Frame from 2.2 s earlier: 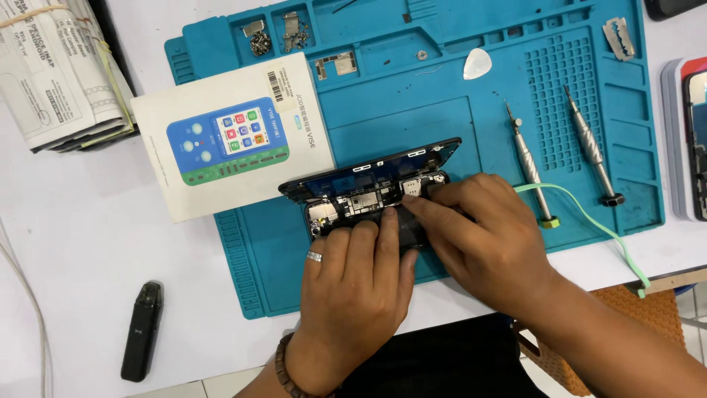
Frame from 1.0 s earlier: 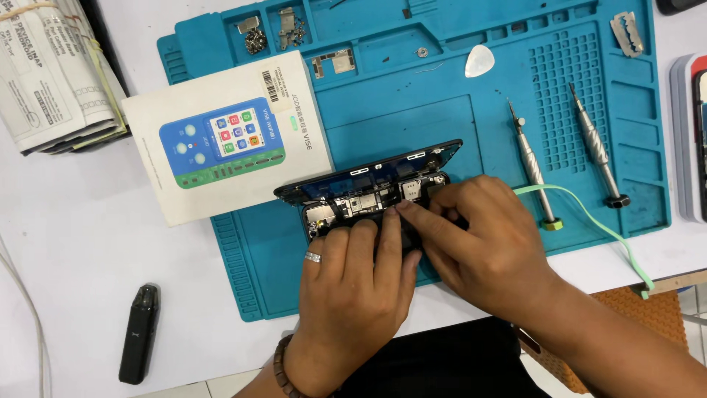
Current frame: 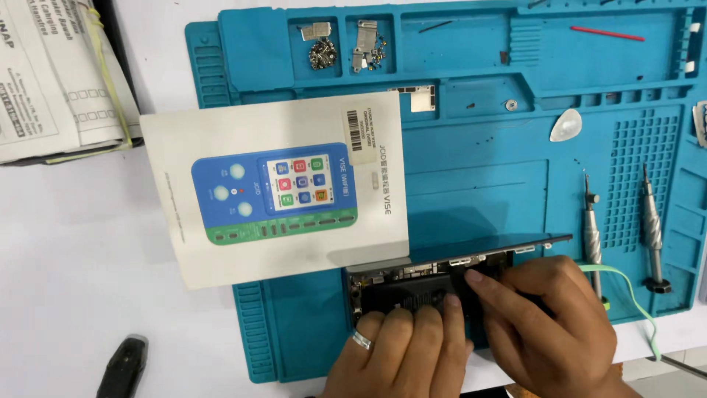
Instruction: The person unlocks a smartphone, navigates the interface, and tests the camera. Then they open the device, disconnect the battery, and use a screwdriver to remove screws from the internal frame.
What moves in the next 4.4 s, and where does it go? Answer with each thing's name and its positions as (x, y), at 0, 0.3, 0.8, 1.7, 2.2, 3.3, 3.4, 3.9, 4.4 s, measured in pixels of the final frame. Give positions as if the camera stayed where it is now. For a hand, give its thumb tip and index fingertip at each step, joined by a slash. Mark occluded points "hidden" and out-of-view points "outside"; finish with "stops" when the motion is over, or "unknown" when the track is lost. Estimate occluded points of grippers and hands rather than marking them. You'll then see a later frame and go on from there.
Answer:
left hand: (473, 345)/(455, 309) (473, 342)/(454, 310) (489, 370)/(474, 329) (508, 396)/(493, 357) outside/(496, 363) outside/(495, 357) (509, 397)/(494, 359) (496, 397)/(487, 357) outside/(484, 361)
right hand: (490, 290)/(474, 279) (488, 294)/(474, 282) (580, 341)/(580, 316) (648, 265)/(661, 245) (597, 197)/(618, 195) (671, 223)/(665, 213) (670, 217)/(660, 209) (621, 205)/(615, 203) (627, 212)/(615, 212)

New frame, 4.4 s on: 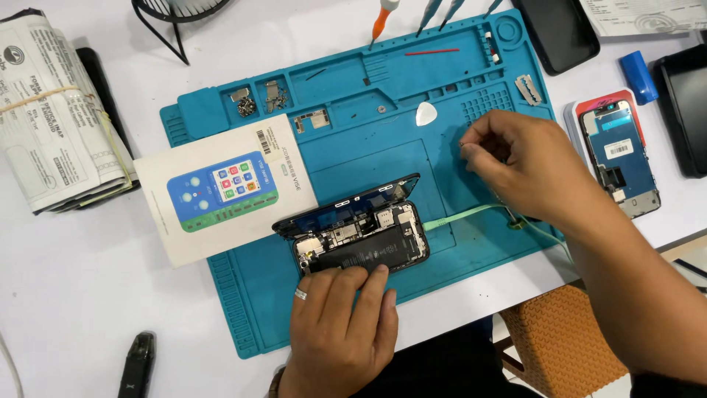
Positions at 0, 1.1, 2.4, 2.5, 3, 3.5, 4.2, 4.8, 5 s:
silver screwdriver with green cap: (511, 216) (513, 214) (555, 303) (559, 289) (594, 268) (548, 272) (540, 264) stops
left hand: (394, 301)/(387, 278) (394, 302)/(386, 280) (617, 314)/(602, 304) (607, 298)/(605, 280) (379, 144)/(373, 144) (375, 131)/(368, 142) (375, 119)/(362, 139) (358, 126)/(362, 138) (369, 131)/(366, 142)
right hand: (469, 158)/(466, 161) (480, 128)/(471, 127) (598, 320)/(527, 243) (591, 302)/(551, 264) (619, 285)/(606, 274) (572, 291)/(561, 281) (558, 277)/(552, 269) stops

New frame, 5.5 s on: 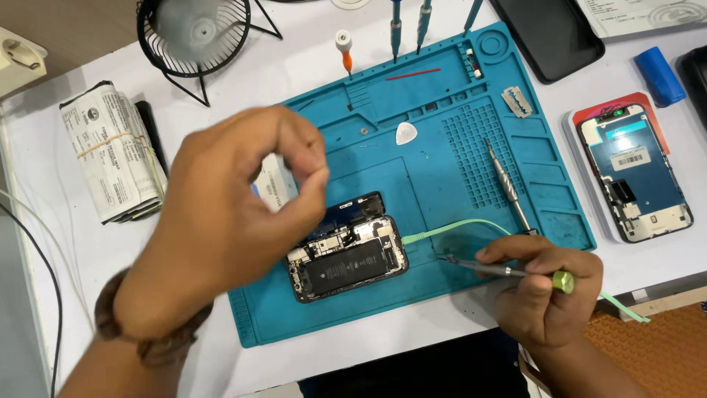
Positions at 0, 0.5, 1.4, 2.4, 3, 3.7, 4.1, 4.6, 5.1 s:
silver screwdriver with green cap: (499, 271) (452, 298) (404, 324) (403, 322) (404, 312) (406, 299) (411, 262) (389, 245) (388, 243)
left hand: (320, 181)/(301, 185) (335, 321)/(311, 307) (326, 312)/(312, 300) (330, 314)/(309, 307) (329, 309)/(308, 303) (327, 307)/(311, 292) (334, 315)/(334, 303) (361, 289)/(338, 258) (364, 286)/(342, 256)
right hand: (540, 280)/(539, 268) (447, 311)/(504, 283) (405, 338)/(451, 339) (409, 337)/(452, 337) (403, 324)/(444, 324) (405, 309)/(445, 306) (404, 273)/(445, 261) (386, 255)/(413, 242) (384, 257)/(409, 240)

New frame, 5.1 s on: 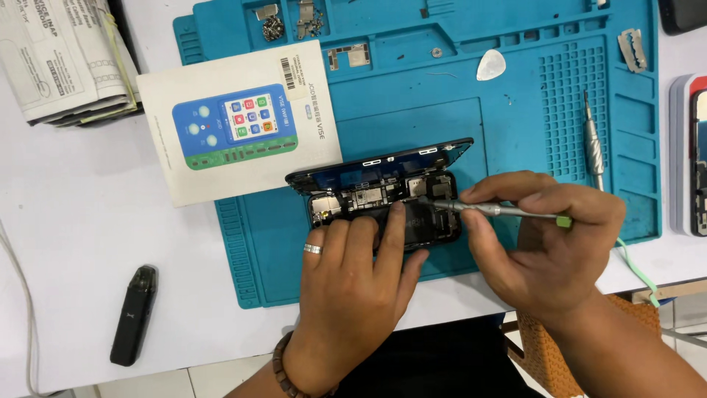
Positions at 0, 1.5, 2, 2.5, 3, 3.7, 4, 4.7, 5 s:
silver screwdriver with green cap: (488, 209) (441, 214) (440, 217) (429, 216) (430, 219) (433, 221) (430, 218) (427, 214) (432, 213)
left hand: (426, 255)/(400, 214) (424, 251)/(396, 213) (424, 249)/(396, 214) (424, 250)/(394, 215) (422, 250)/(397, 214) (424, 247)/(395, 215) (423, 250)/(397, 212) (414, 249)/(400, 226) (416, 248)/(396, 231)
right hand: (471, 225)/(535, 211) (408, 245)/(464, 212) (422, 228)/(462, 229) (424, 235)/(447, 230) (424, 233)/(450, 238) (416, 227)/(454, 234) (423, 231)/(446, 234) (420, 228)/(445, 224) (413, 228)/(448, 221)

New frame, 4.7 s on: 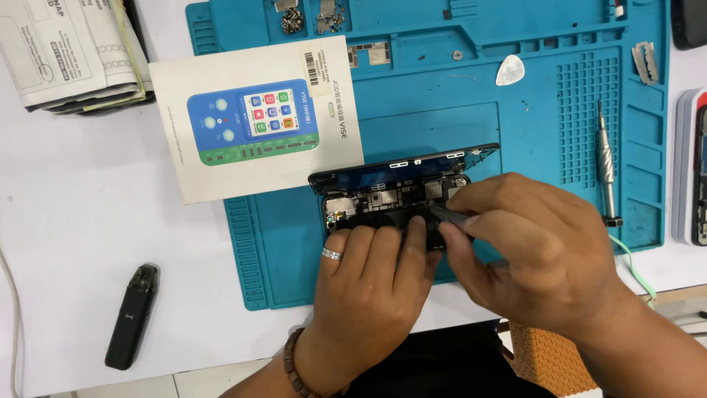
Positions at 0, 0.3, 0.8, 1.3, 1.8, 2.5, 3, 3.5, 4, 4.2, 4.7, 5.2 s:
silver screwdriver with green cap: (456, 218) (461, 216) (672, 92) (533, 77) (660, 118) (529, 261) (521, 260) (540, 282) (548, 291) (551, 292) (549, 285) (539, 271)
tiny metal screw: hidden hidden hidden (442, 74) (511, 113) (431, 302) (428, 307) (436, 310) (440, 313) (442, 313) (442, 305) (439, 298)
left hand: (439, 252)/(421, 229) (440, 252)/(417, 233) (454, 274)/(431, 252) (451, 276)/(427, 256) (447, 286)/(434, 263) (443, 335)/(437, 306) (428, 321)/(434, 309) (434, 321)/(434, 310) (439, 321)/(436, 317) (438, 320)/(439, 318) (440, 312)/(438, 311) (447, 314)/(434, 302)
right hand: (446, 231)/(478, 229) (439, 231)/(481, 226) (655, 100)/outside (511, 88)/(582, 75) (647, 115)/outside (545, 269)/(582, 243) (534, 267)/(572, 241) (551, 290)/(616, 270) (556, 300)/(634, 282) (555, 303)/(632, 286) (546, 298)/(625, 280) (544, 282)/(602, 252)

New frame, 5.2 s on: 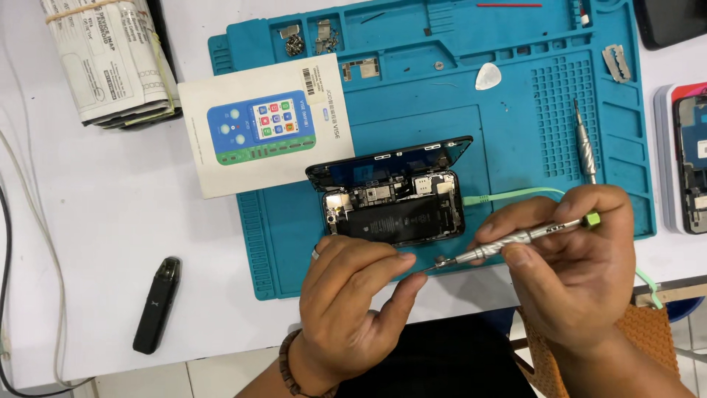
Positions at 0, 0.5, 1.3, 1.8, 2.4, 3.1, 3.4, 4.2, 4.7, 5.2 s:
silver screwdriver with green cap: (508, 243) (529, 198) (508, 176) (491, 177) (486, 178) (497, 177) (528, 172) (523, 181) stops
left hand: (423, 279)/(410, 267) (431, 255)/(410, 226) (455, 245)/(423, 202) (448, 235)/(427, 200) (450, 234)/(426, 197) (452, 234)/(424, 198) (449, 236)/(424, 205) (472, 241)/(428, 199) (476, 244)/(431, 195) (475, 237)/(426, 195)
right hand: (512, 252)/(561, 223) (523, 203)/(588, 191) (489, 186)/(551, 162) (469, 189)/(499, 180) (463, 187)/(490, 174) (474, 185)/(506, 173) (500, 186)/(547, 161) (508, 193)/(535, 190) stops

